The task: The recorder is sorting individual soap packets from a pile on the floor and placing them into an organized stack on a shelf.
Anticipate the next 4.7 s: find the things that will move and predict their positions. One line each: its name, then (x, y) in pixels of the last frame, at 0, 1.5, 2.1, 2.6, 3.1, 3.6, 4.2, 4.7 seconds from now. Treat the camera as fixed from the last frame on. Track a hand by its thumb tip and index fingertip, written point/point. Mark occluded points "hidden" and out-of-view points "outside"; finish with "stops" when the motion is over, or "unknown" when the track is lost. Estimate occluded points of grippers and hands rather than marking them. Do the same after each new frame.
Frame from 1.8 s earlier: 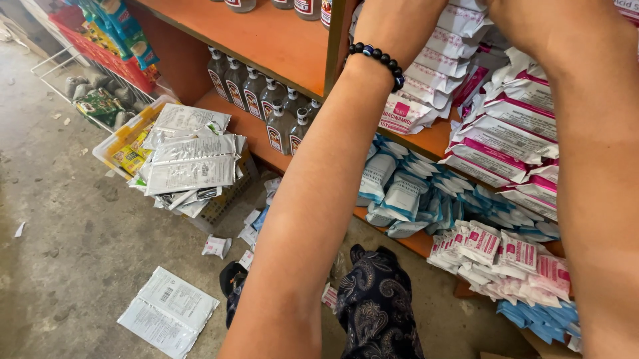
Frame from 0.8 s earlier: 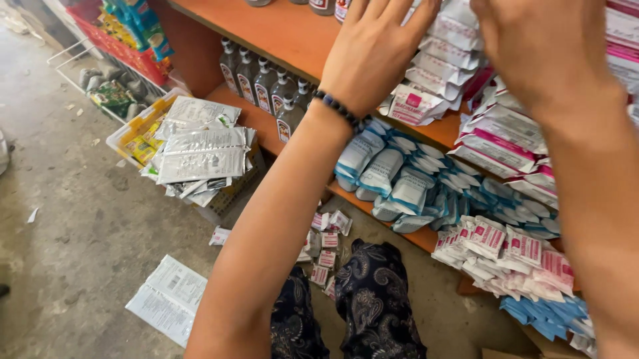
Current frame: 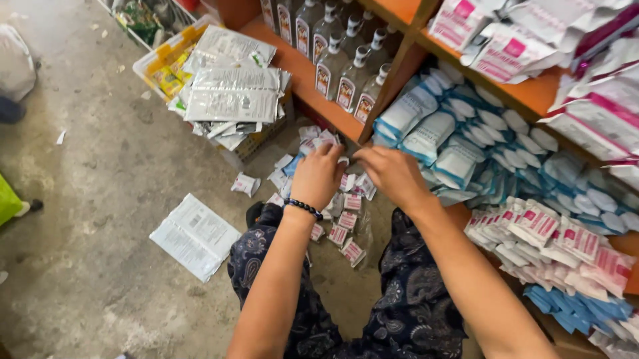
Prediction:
white and pink Niacinamide soap packet: hidden (340, 200) (344, 198) (350, 185) (347, 177) (355, 138) (369, 120) (366, 116)
left hand: (343, 164)/(340, 149) (337, 216)/(331, 213) (342, 203)/(343, 207) (347, 194)/(350, 200) (354, 186)/(352, 187) (342, 142)/(329, 130) (356, 129)/(352, 119) (348, 123)/(346, 112)
right hand: (361, 163)/(359, 156) (349, 216)/(346, 211) (349, 219)/(345, 199) (347, 203)/(352, 198) (354, 186)/(357, 182) (369, 147)/(376, 140) (389, 131)/(392, 110) (379, 133)/(390, 105)

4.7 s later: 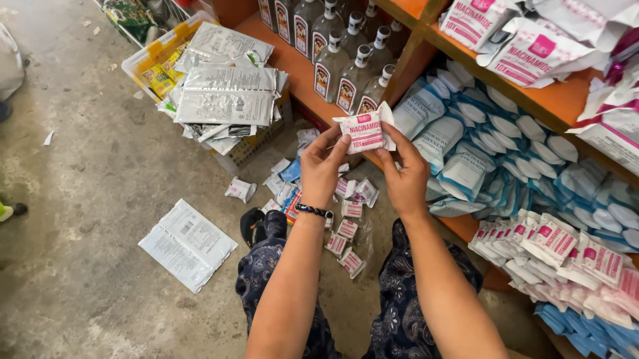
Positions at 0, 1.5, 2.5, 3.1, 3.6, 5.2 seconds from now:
white and pink Niacinamide soap packet: (365, 131) (348, 137) (349, 145) (374, 141) (444, 116) outside
left hand: (345, 138)/(344, 126) (320, 131)/(316, 131) (322, 132)/(325, 141) (367, 162)/(345, 135) (420, 142)/(416, 128) outside
right hand: (379, 149)/(391, 120) (363, 155)/(371, 132) (361, 165)/(368, 143) (390, 159)/(396, 150) (456, 147)/(472, 143) outside

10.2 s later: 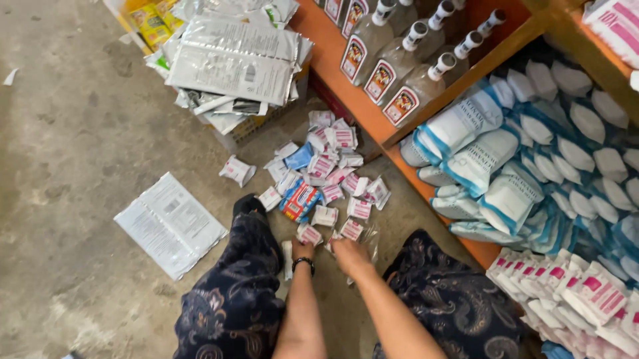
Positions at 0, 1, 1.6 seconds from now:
white and pink Niacinamide soap packet: (310, 235) (340, 197) (407, 151)
left hand: (308, 237)/(298, 233) (336, 203)/(327, 194) (388, 147)/(383, 147)
right hand: (341, 253)/(337, 251) (360, 214)/(362, 196) (441, 149)/(444, 132)

